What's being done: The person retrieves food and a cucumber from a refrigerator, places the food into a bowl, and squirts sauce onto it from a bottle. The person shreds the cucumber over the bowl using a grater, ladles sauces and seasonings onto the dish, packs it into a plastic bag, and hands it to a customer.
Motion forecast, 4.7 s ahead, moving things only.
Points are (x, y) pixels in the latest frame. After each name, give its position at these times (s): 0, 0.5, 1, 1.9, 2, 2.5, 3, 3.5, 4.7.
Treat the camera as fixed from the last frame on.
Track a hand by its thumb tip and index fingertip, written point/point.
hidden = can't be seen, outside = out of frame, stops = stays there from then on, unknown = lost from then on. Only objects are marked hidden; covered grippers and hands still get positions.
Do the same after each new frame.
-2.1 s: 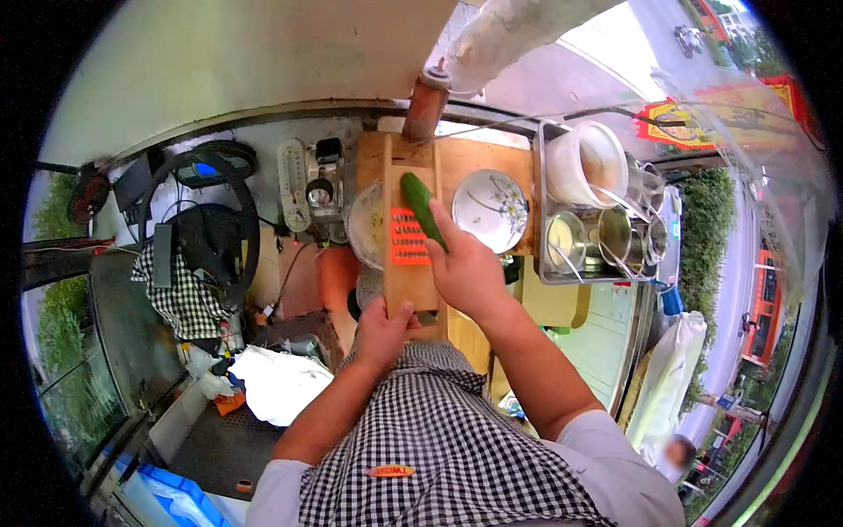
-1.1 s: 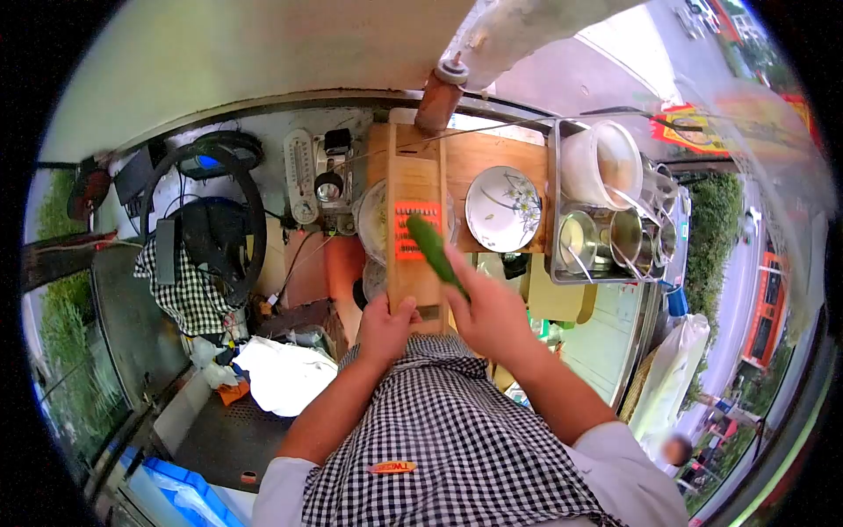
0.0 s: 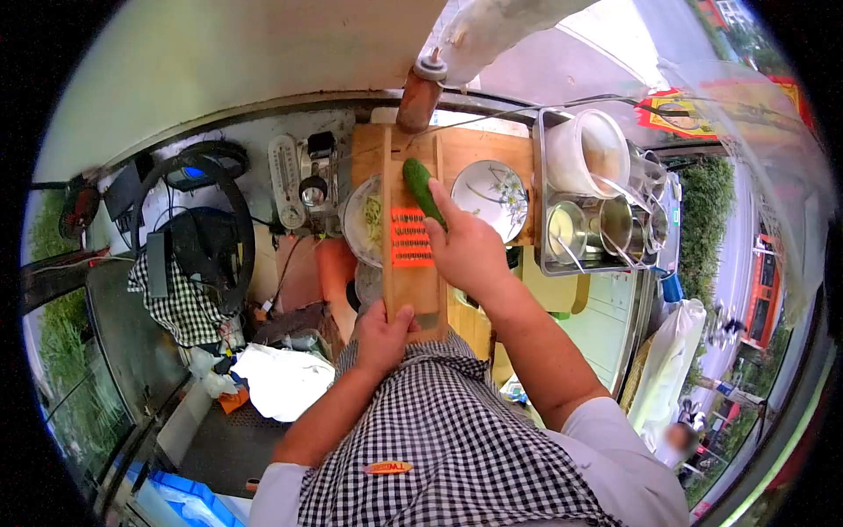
green cucumber: (424, 192) (414, 251) (417, 251) (424, 249) (424, 250) (420, 265) (417, 274) (414, 271) (404, 216)
wooden grater with orange blade plate: (414, 235) (398, 230) (401, 226) (389, 222) (389, 222) (393, 225) (401, 230) (401, 223) (397, 229)
left hand: (408, 305)/(407, 309) (396, 304)/(396, 309) (401, 299)/(399, 302) (393, 291)/(391, 282) (391, 290)/(385, 279) (397, 285)/(391, 270) (404, 286)/(398, 277) (400, 280)/(391, 269) (400, 286)/(392, 273)
right hand: (432, 239)/(437, 194) (430, 286)/(427, 238) (433, 288)/(430, 241) (436, 282)/(437, 235) (437, 284)/(438, 236) (435, 300)/(434, 253) (434, 308)/(430, 265) (432, 292)/(429, 251) (413, 244)/(414, 202)

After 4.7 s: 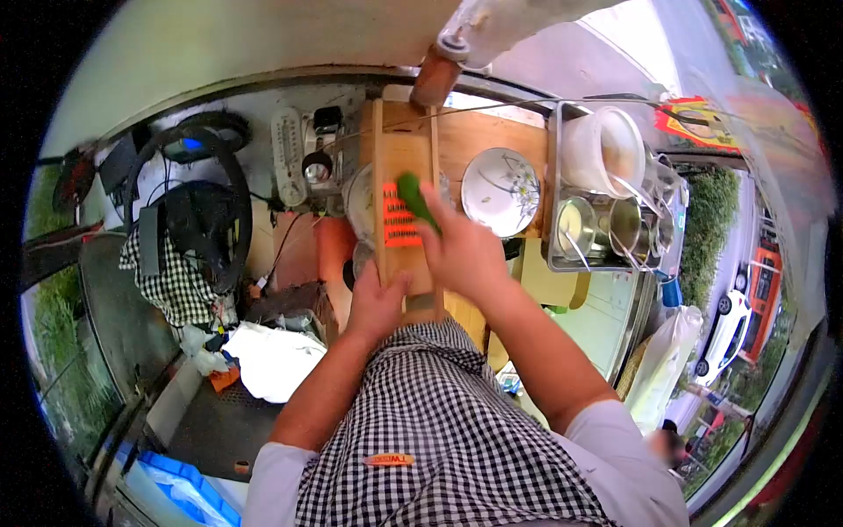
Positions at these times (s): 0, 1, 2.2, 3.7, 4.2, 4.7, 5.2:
green cucumber: (416, 200) (411, 246) (414, 182) (419, 166) (413, 214) (416, 228) (413, 192)
left hand: (405, 273)/(397, 259) (401, 269)/(393, 254) (407, 280)/(401, 265) (408, 284)/(400, 263) (399, 281)/(387, 257) (402, 278)/(362, 230) (405, 288)/(398, 270)
right hand: (424, 231)/(428, 186) (422, 260)/(418, 216) (419, 204)/(425, 166) (417, 182)/(428, 145) (414, 235)/(418, 202) (421, 247)/(425, 211) (420, 216)/(425, 181)

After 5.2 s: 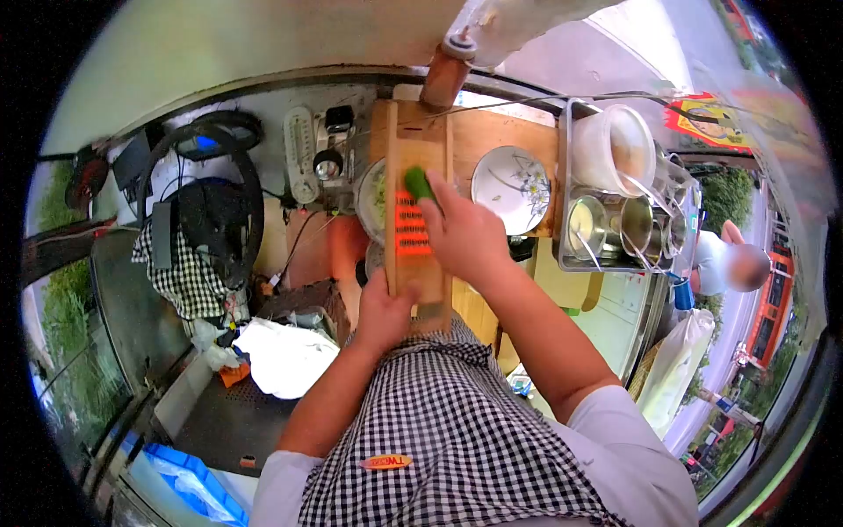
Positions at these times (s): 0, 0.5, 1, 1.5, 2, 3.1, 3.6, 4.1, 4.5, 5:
green cucumber: (420, 187) (410, 233) (423, 170) (417, 244) (420, 215) (418, 215) (419, 211) (432, 221) (419, 227) (418, 199)
wooden grater with orange blade plate: (418, 219) (410, 202) (423, 217) (404, 206) (416, 213) (412, 213) (405, 208) (402, 203) (408, 199) (413, 207)
left hand: (413, 283)/(406, 265) (405, 263)/(400, 247) (420, 280)/(408, 254) (404, 270)/(396, 248) (415, 282)/(402, 250) (411, 279)/(402, 257) (408, 274)/(397, 251) (401, 269)/(363, 223) (403, 264)/(394, 245) (413, 272)/(404, 257)
right hand: (427, 211)/(432, 177) (419, 248)/(421, 216) (428, 188)/(435, 159) (423, 259)/(430, 226) (420, 230)/(437, 208) (421, 229)/(437, 215) (429, 214)/(429, 202) (450, 219)/(440, 221) (428, 248)/(436, 229) (421, 213)/(433, 199)

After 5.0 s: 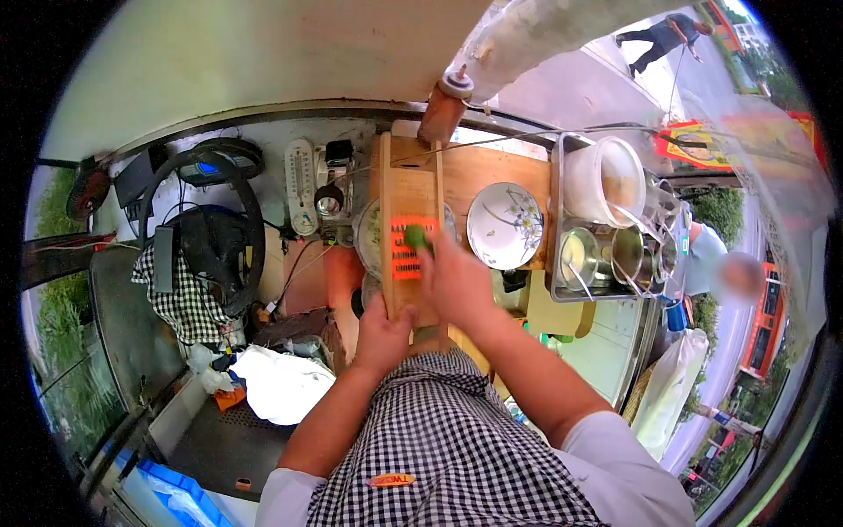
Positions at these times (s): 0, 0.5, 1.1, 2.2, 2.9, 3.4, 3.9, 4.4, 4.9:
green cucumber: (418, 238) (419, 206) (410, 249) (522, 249) (509, 280) (424, 247) (437, 246) (530, 330) (543, 418)
wooden grater with orange blade plate: (412, 245) (417, 249) (410, 244) (400, 273) (389, 318) (338, 324) (314, 293) (448, 297) (550, 349)
left hand: (412, 308)/(404, 294) (409, 312)/(404, 299) (409, 309)/(404, 293) (403, 338)/(392, 323) (403, 373)/(392, 362) (365, 374)/(356, 363) (337, 353)/(329, 343) (440, 369)/(431, 340) (536, 401)/(538, 379)
right hand: (420, 252)/(432, 239) (425, 219)/(438, 205) (416, 267)/(426, 250) (538, 241)/(525, 249) (524, 286)/(505, 275) (437, 267)/(436, 246) (443, 260)/(445, 241) (545, 339)/(529, 336) (545, 421)/(541, 419)

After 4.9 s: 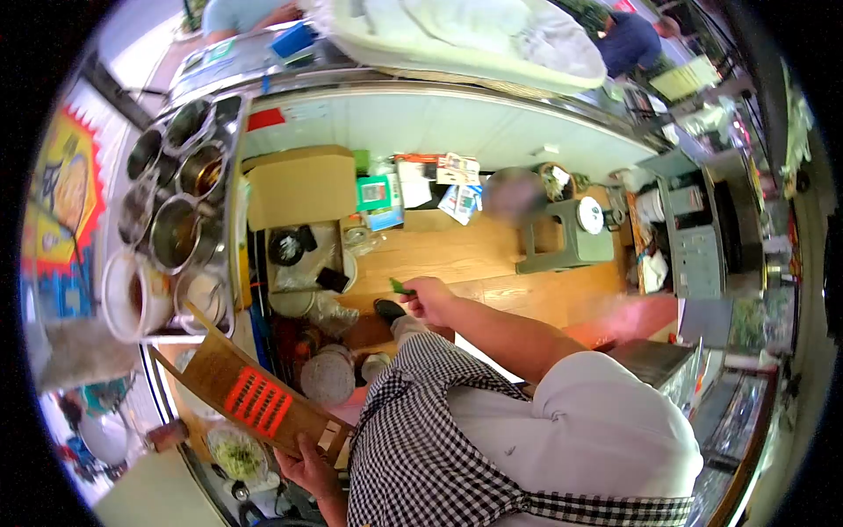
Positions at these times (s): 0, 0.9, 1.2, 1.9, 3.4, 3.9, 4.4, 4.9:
wooden grater with orange blade plate: (256, 399) (308, 293) (290, 308) (202, 423) (191, 398) stops
plastic-lined bowl of food: (238, 456) (238, 456) (238, 456) (238, 456) (237, 454) (245, 471) (222, 435) (214, 382)
metal spoon: (210, 310) (210, 310) (210, 310) (210, 310) (202, 307) (201, 305) (198, 303) (180, 303)
left hand: (296, 436)/(278, 426) (340, 343)/(328, 333) (325, 353)/(321, 347) (236, 440)/(239, 430) (259, 467)/(250, 464) (267, 487)/(263, 485) (236, 461)/(234, 453) (230, 414)/(224, 407)
right hand: (405, 284)/(403, 289) (462, 224)/(459, 228) (390, 256)/(383, 259) (242, 414)/(247, 414) (204, 313)/(207, 302) (200, 298)/(205, 298) (202, 294)/(201, 293) (179, 276)/(182, 281)

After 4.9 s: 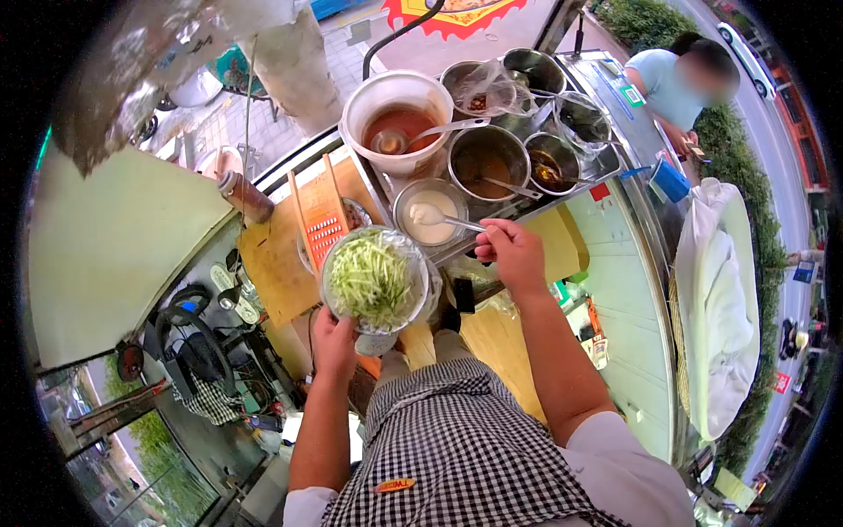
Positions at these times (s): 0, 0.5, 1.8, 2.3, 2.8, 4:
plastic-lined bowl of food: (374, 279) (404, 267) (391, 268) (378, 279) (374, 282) (387, 270)
metal spoon: (450, 220) (461, 222) (430, 253) (459, 231) (452, 222) (452, 222)
small metal ladle: (511, 187) (511, 187) (511, 187) (511, 187) (511, 187) (523, 162)
left hand: (350, 312)/(348, 296) (379, 298)/(375, 281) (363, 295)/(363, 281) (349, 307)/(350, 290) (345, 314)/(346, 295) (367, 309)/(359, 288)
right hand: (493, 225)/(483, 223) (501, 242)/(492, 234) (469, 273)/(460, 264) (486, 257)/(481, 245) (500, 229)/(505, 225) (540, 178)/(539, 168)

